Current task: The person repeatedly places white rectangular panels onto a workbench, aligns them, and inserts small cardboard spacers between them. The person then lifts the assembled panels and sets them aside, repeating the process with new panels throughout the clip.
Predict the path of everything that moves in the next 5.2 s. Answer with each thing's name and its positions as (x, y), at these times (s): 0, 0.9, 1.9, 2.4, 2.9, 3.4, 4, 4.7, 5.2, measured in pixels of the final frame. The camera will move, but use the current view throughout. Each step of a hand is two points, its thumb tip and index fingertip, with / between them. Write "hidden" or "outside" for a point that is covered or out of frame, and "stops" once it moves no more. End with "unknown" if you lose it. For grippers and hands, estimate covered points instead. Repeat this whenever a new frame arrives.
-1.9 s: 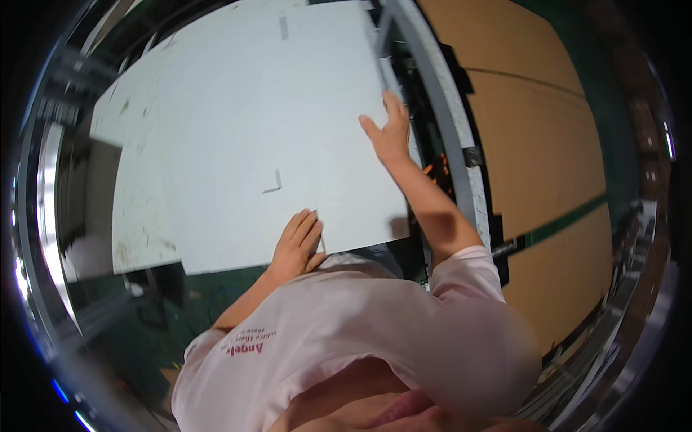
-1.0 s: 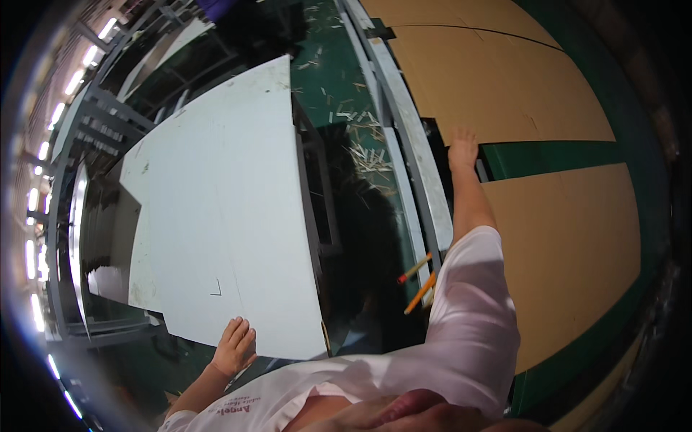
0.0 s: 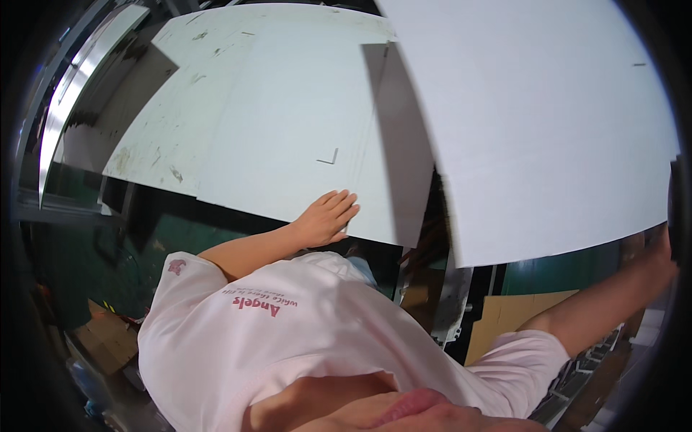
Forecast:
white and brown cardboard box blank: (541, 130) (365, 138) (339, 126) (350, 139) (336, 158) (339, 156) (331, 153) (310, 122) (310, 122)
white and brown cardboard box blank: hidden hidden (547, 283) (547, 283) (547, 283) (547, 283) (547, 283) (532, 170) (555, 147)
left hand: (344, 235)/(358, 207) (341, 226)/(350, 198) (356, 231)/(365, 203) (269, 102)/(248, 92) (236, 77)/(225, 95) (244, 76)/(231, 91) (356, 238)/(368, 204) (331, 238)/(345, 212) (337, 234)/(349, 211)

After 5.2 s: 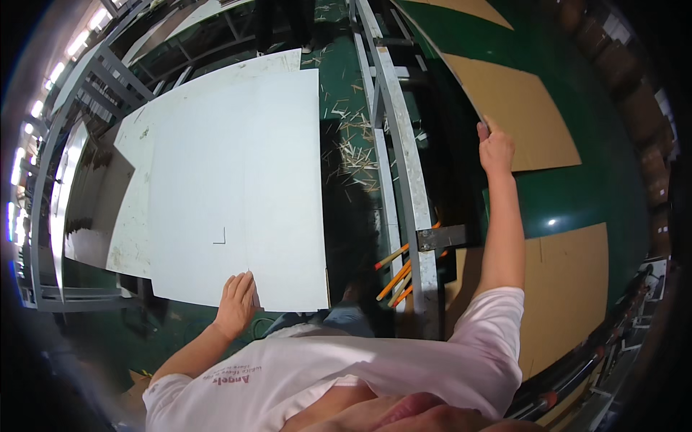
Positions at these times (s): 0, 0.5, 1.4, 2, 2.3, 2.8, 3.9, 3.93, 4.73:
white and brown cardboard box blank: (503, 108) (406, 129) (223, 227) (218, 224) (215, 218) (240, 202) (240, 226) (239, 224) (241, 184)
white and brown cardboard box blank: hidden hidden hidden hidden (433, 289) (433, 289) (433, 289) (433, 289) (522, 291)
left hand: (251, 304)/(252, 281) (268, 300)/(265, 276) (254, 303)/(248, 278) (266, 302)/(265, 292) (268, 304)/(266, 287) (164, 179)/(163, 188) (240, 200)/(230, 177) (265, 212)/(253, 178) (259, 230)/(254, 196)

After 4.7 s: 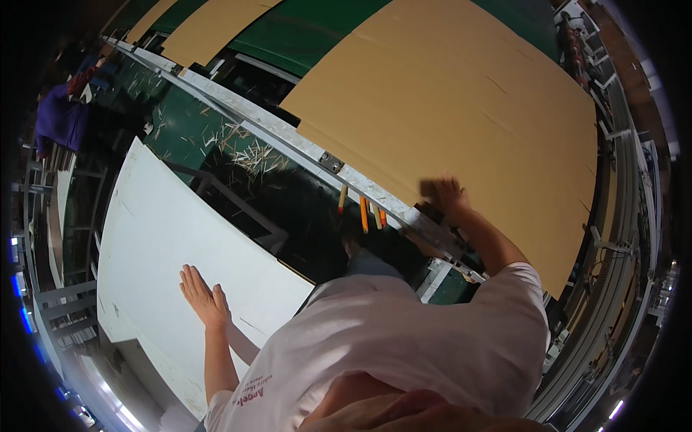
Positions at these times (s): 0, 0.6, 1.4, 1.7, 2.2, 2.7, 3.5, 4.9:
white and brown cardboard box blank: (454, 119) (343, 46) (205, 104) (145, 306) (174, 359) (183, 342) (176, 366) (177, 273)
left hand: (216, 284)/(192, 267) (218, 285)/(193, 269) (225, 281)/(197, 264) (224, 275)/(209, 264) (281, 386)/(279, 374) (269, 336)/(256, 328) (272, 332)/(249, 322) (281, 348)/(260, 337)
right hand: (442, 213)/(436, 182) (338, 96)/(314, 70) (333, 81)/(327, 69) (239, 257)/(233, 237) (244, 350)/(252, 355) (264, 198)/(262, 168) (216, 292)/(207, 272) (316, 92)/(308, 78)

